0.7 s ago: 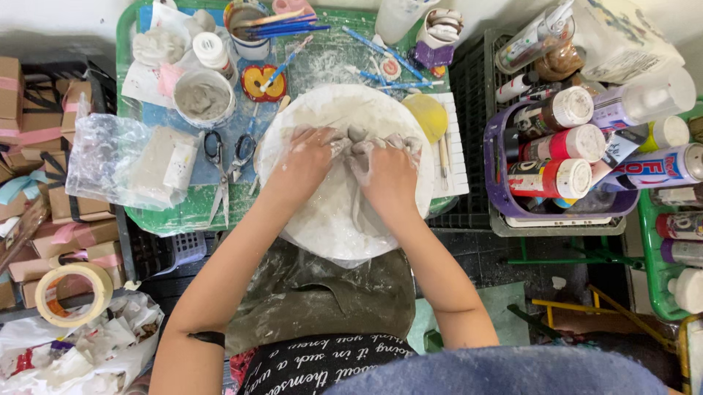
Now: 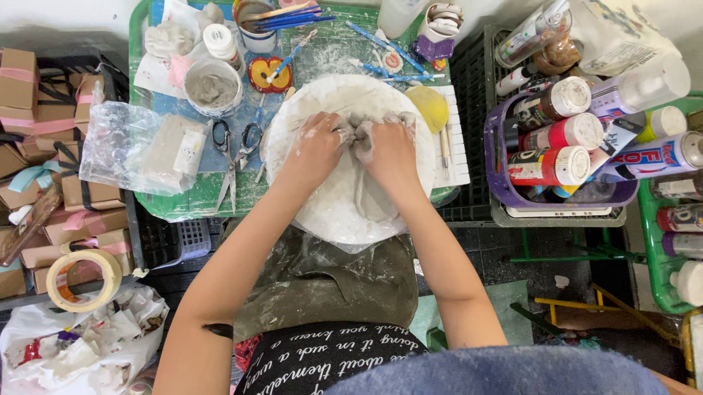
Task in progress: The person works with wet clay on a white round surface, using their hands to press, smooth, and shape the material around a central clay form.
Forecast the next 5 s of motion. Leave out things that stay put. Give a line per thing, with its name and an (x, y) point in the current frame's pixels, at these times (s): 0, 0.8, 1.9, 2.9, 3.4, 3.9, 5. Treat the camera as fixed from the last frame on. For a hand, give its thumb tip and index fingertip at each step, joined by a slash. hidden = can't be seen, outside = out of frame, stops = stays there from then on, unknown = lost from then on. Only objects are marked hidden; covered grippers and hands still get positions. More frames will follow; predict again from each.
oval clay dish: (376, 193) (388, 183) (393, 174) (393, 173) stops
left hand: (340, 149)/(339, 142) (335, 176)/(326, 156) (359, 216)/(344, 208) (359, 217)/(342, 209) (359, 215)/(344, 206) (360, 213)/(349, 201) (362, 216)/(357, 190)
right hand: (356, 146)/(356, 134) (385, 170)/(390, 162) (382, 191)/(386, 175) (378, 184)/(379, 176) (380, 182)/(375, 168) (392, 192)/(381, 174) (387, 206)/(372, 181)

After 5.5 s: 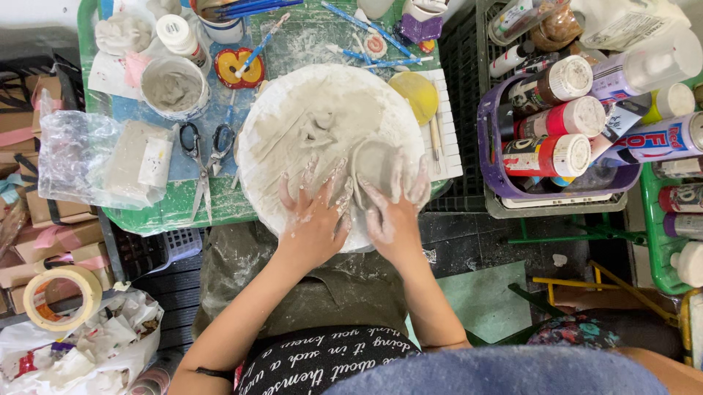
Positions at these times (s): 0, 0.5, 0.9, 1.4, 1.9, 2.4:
oval clay dish: (378, 173) (378, 174) (376, 173) (373, 179) (359, 194) (360, 197)
left hand: (347, 220)/(346, 190) (347, 221)/(339, 204) (348, 224)/(348, 196) (331, 215)/(330, 201) (319, 229)/(315, 196) (318, 229)/(317, 192)
right hand: (377, 209)/(362, 184) (383, 207)/(368, 180) (378, 199)/(378, 184) (352, 217)/(348, 196) (341, 230)/(343, 182) (347, 237)/(341, 190)

